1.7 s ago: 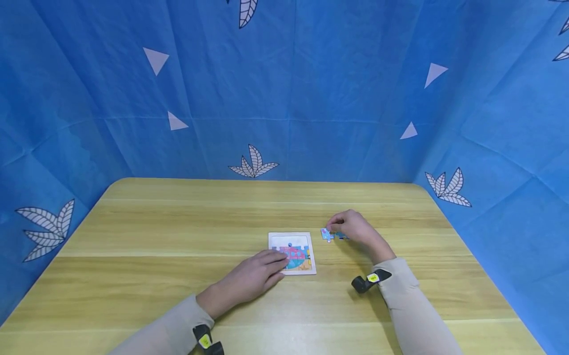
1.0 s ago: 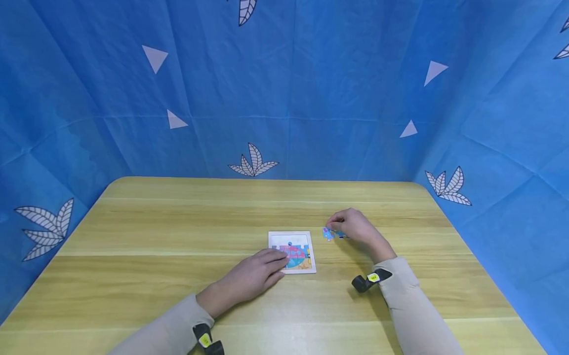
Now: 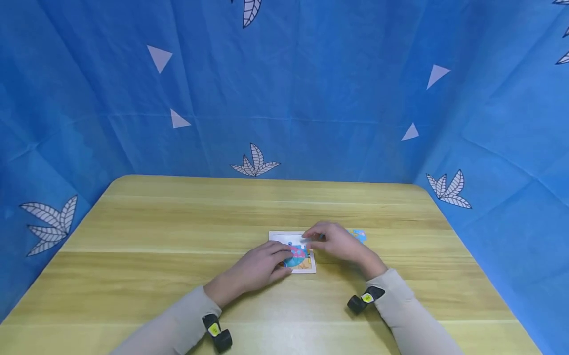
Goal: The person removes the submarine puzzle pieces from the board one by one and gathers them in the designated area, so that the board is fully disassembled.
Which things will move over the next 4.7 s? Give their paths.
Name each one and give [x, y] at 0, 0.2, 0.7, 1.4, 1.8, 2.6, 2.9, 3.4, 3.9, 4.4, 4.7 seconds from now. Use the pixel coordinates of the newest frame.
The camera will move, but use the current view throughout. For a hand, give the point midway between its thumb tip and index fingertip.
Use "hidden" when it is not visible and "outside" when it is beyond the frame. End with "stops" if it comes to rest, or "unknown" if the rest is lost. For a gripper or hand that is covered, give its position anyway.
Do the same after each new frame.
pink and blue edge puzzle piece: [304, 251] [304, 251] [304, 252] [305, 252] [305, 252] [304, 248] [307, 245] [321, 243] [340, 242] [358, 244] [364, 247]
right hand: [306, 240] [304, 243] [300, 247] [299, 247] [301, 246] [303, 242] [310, 239] [324, 237] [344, 238] [362, 239] [368, 242]

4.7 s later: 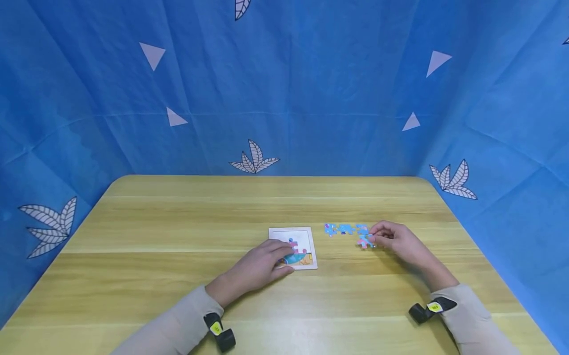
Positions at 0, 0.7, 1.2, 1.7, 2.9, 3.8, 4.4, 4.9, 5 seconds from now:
right hand: [370, 236] [370, 238] [370, 238] [371, 239] [343, 236] [298, 235] [293, 238] stops

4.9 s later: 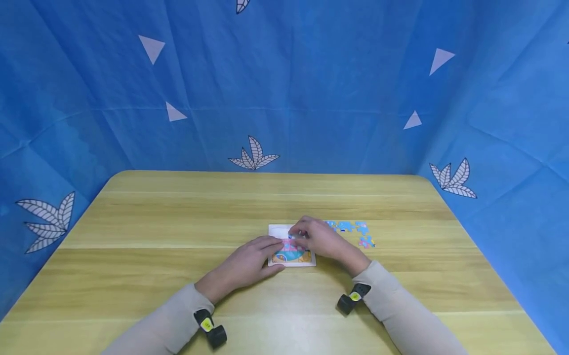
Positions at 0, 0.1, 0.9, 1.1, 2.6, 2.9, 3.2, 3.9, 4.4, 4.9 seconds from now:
pink cross-shaped puzzle piece: [292, 244] [292, 243] [291, 245] [291, 245] [290, 243] [291, 243] [291, 243] [294, 242] [303, 238] [320, 239]
right hand: [292, 237] [292, 237] [290, 238] [290, 238] [292, 234] [292, 234] [293, 235] [294, 234] [305, 228] [322, 227]

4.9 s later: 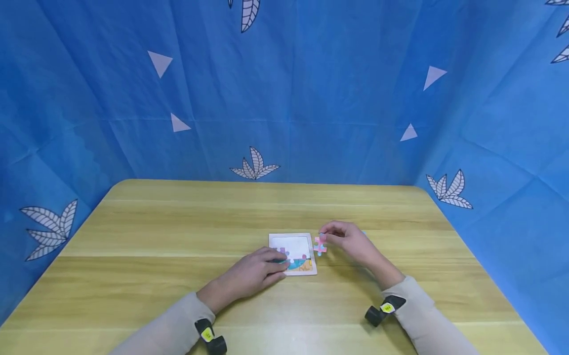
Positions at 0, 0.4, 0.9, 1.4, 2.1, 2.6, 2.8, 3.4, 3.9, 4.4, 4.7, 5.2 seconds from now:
pink cross-shaped puzzle piece: [320, 246] [339, 244] [349, 248] stops
left hand: [290, 268] [290, 268] [290, 268] [290, 268] [290, 268] [287, 262] [285, 258] [281, 253] stops
right hand: [322, 235] [339, 234] [348, 237] [348, 241] [344, 239] [331, 240] [322, 241] [293, 246] [282, 249] stops

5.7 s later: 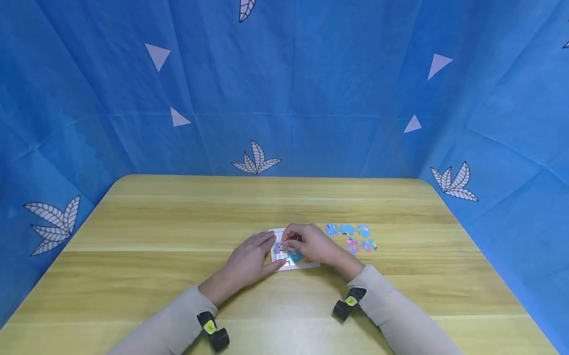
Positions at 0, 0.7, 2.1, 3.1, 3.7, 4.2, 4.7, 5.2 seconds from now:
blue and pink notched puzzle piece: [282, 248] [281, 249] [313, 242] [334, 243] [336, 244] [338, 245] [333, 247] hidden
right hand: [285, 242] [285, 242] [318, 233] [337, 236] [337, 237] [338, 236] [326, 238] [310, 246]

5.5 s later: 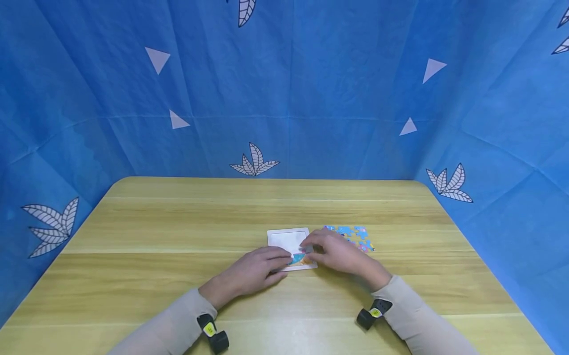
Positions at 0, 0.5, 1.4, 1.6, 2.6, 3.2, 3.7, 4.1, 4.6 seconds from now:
orange corner puzzle piece: [306, 260] [306, 260] [306, 260] [306, 260] [306, 260] [307, 260] [322, 254] [337, 253] [359, 256]
right hand: [305, 251] [303, 254] [305, 252] [305, 252] [305, 251] [306, 251] [322, 245] [336, 243] [358, 245]

